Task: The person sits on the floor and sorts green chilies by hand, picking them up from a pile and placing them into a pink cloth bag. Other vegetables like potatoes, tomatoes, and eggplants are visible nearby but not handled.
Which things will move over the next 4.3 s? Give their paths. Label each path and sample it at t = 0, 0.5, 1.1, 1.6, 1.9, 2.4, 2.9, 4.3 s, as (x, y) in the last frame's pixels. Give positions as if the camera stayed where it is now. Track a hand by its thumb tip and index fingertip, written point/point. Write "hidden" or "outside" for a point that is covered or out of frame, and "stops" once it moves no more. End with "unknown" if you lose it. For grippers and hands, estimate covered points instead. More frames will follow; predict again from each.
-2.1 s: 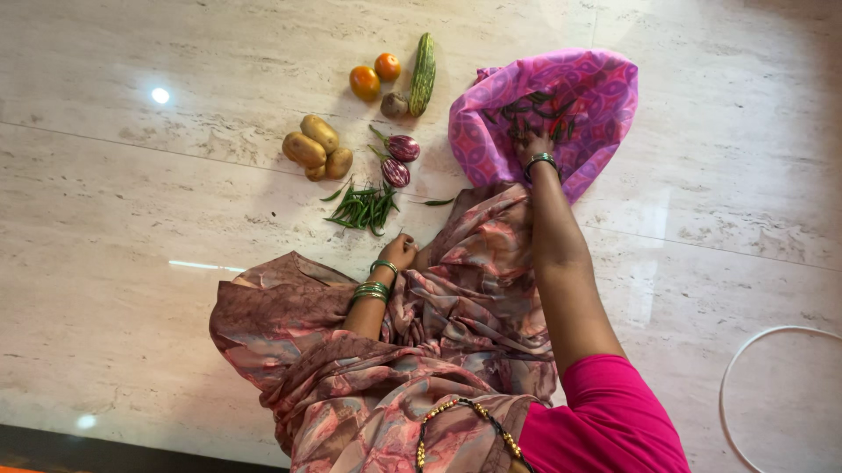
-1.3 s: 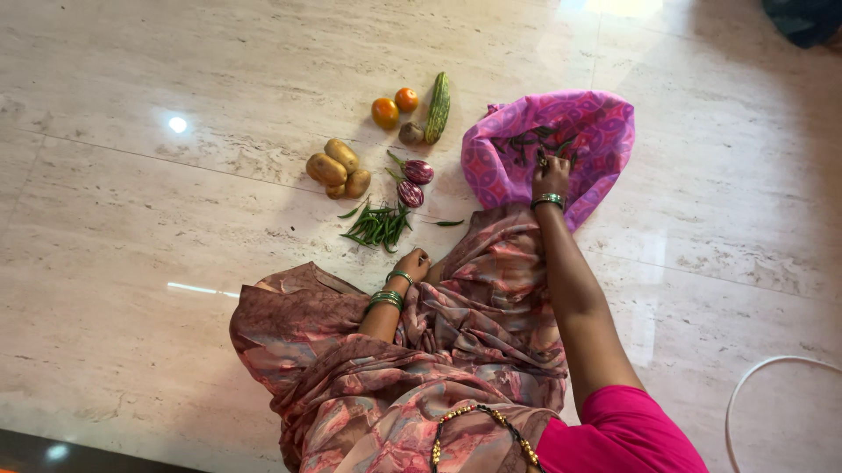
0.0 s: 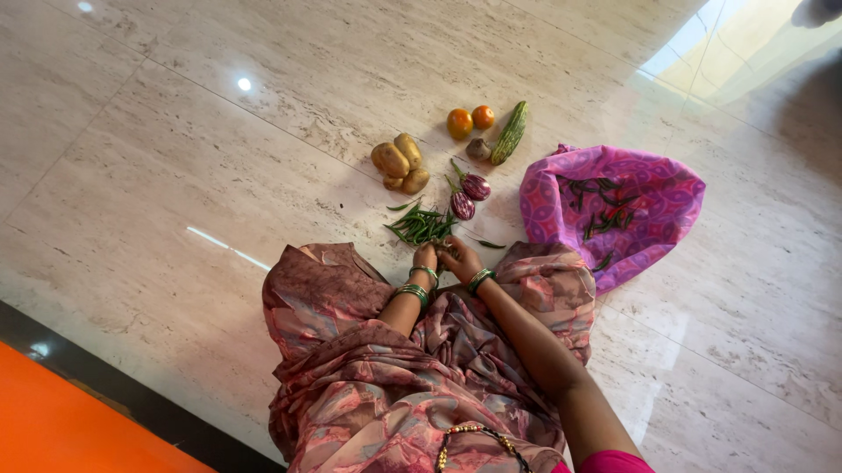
handful of green chilies: (443, 246) (453, 242) (451, 239) (460, 235) (435, 252) (438, 249) (445, 241) (435, 249)
left hand: (432, 236)/(443, 236) (443, 237)/(448, 238) (443, 234)/(445, 241) (451, 238)/(450, 245) (417, 227)/(426, 234) (420, 227)/(428, 232) (436, 233)/(437, 232) (424, 227)/(431, 232)
right hand: (439, 253)/(443, 240) (445, 245)/(450, 237) (442, 241)/(445, 237) (452, 232)/(457, 227) (431, 257)/(427, 248) (432, 254)/(431, 245) (438, 242)/(438, 237) (431, 255)/(430, 248)

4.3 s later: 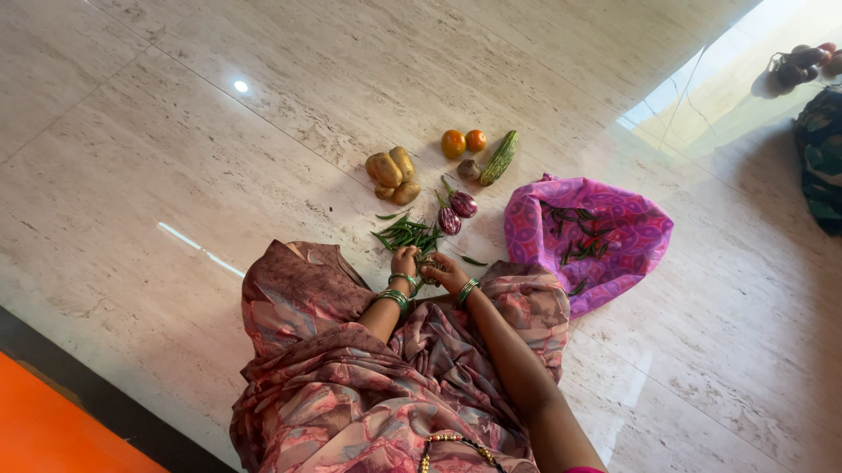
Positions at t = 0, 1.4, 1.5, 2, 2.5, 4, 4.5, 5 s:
handful of green chilies: (425, 261) (443, 248) (443, 248) (444, 247) (434, 253) (429, 262) (444, 250) (441, 251)
left hand: (415, 239)/(421, 245) (435, 248)/(433, 253) (437, 248)/(434, 253) (437, 249)/(434, 254) (428, 244)/(426, 247) (417, 241)/(419, 247) (435, 248)/(432, 254) (432, 249)/(430, 254)
right hand: (421, 266)/(420, 260) (434, 245)/(436, 243) (435, 246)/(437, 243) (436, 245)/(438, 244) (429, 251)/(429, 248) (424, 268)/(422, 261) (435, 247)/(437, 244) (433, 248)/(435, 246)

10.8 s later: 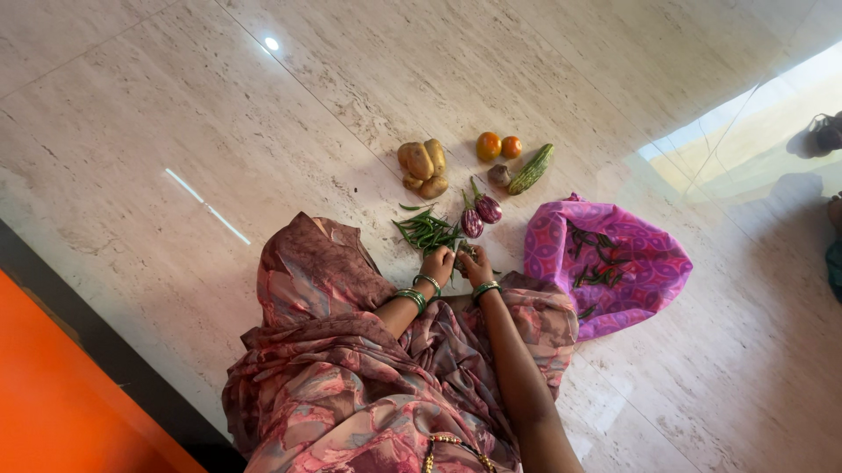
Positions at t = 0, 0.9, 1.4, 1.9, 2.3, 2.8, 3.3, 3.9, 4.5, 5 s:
handful of green chilies: (463, 250) (446, 255) (441, 256) (439, 257) (458, 252) (461, 249) (460, 250) stops
left hand: (456, 249)/(454, 251) (437, 234)/(435, 240) (431, 232)/(429, 239) (429, 230)/(427, 235) (453, 243)/(448, 248) (455, 243)/(450, 250) (456, 244)/(451, 248) (450, 246)/(444, 252) stops
right hand: (456, 247)/(460, 243) (441, 255)/(439, 251) (438, 259)/(435, 251) (438, 259)/(434, 254) (450, 246)/(449, 245) (453, 242)/(454, 239) (453, 243)/(455, 239) (448, 247)/(450, 243) (443, 251)/(444, 243) (448, 246)/(453, 240)

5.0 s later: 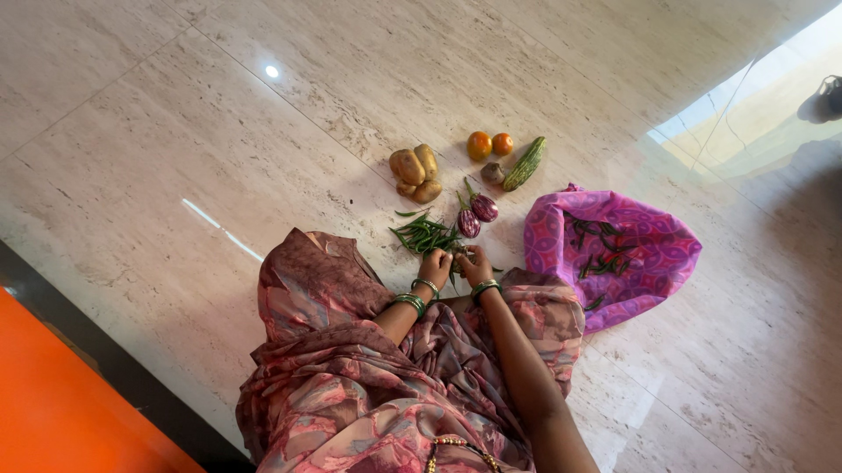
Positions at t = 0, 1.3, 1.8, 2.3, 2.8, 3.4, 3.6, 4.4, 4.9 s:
handful of green chilies: (460, 254) (455, 258) (443, 260) (455, 254) (445, 261) (443, 260) (448, 258) (459, 250) (446, 259)
left hand: (454, 250)/(448, 254) (450, 248)/(449, 250) (436, 243)/(438, 245) (451, 243)/(458, 248) (440, 243)/(438, 249) (428, 237)/(440, 258) (437, 240)/(442, 263) (446, 245)/(449, 264) (435, 240)/(437, 276)
right hand: (455, 251)/(460, 244) (448, 252)/(450, 249) (439, 264)/(439, 257) (451, 254)/(451, 249) (440, 263)/(439, 256) (439, 264)/(442, 254) (439, 262)/(445, 252) (454, 246)/(461, 241) (441, 259)/(448, 252)

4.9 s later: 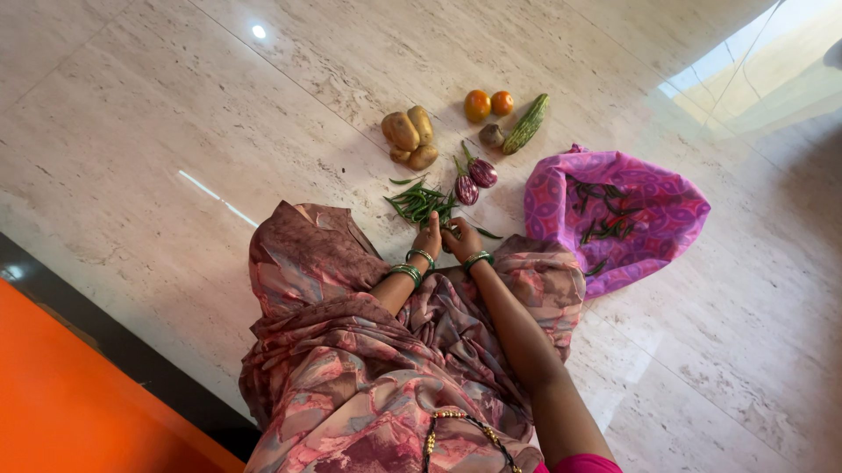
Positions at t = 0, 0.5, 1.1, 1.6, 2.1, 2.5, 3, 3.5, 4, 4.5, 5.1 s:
handful of green chilies: (447, 229) (437, 232) (476, 211) hidden hidden hidden hidden hidden hidden hidden hidden
small bunch of dark chilies: hidden hidden hidden hidden hidden hidden (605, 209) (503, 238) (497, 221) (456, 244) (457, 246)
left hand: (436, 209)/(439, 245) (421, 206)/(430, 225) (406, 196)/(409, 198) (433, 207)/(415, 198) (450, 216)/(432, 196) (450, 218)/(433, 195) (473, 242)/(473, 224) (474, 238)/(473, 235) (456, 232)/(463, 235) (439, 215)/(444, 217) (438, 217)/(452, 230)
right hand: (442, 229)/(449, 221) (433, 237)/(437, 229) (469, 210)/(478, 201) (604, 198)/(613, 206) (584, 207)/(590, 207) (580, 212)/(590, 212) (602, 212)/(618, 205) (491, 239)/(496, 230) (493, 224)/(494, 218) (454, 249)/(455, 241) (452, 251)/(455, 241)

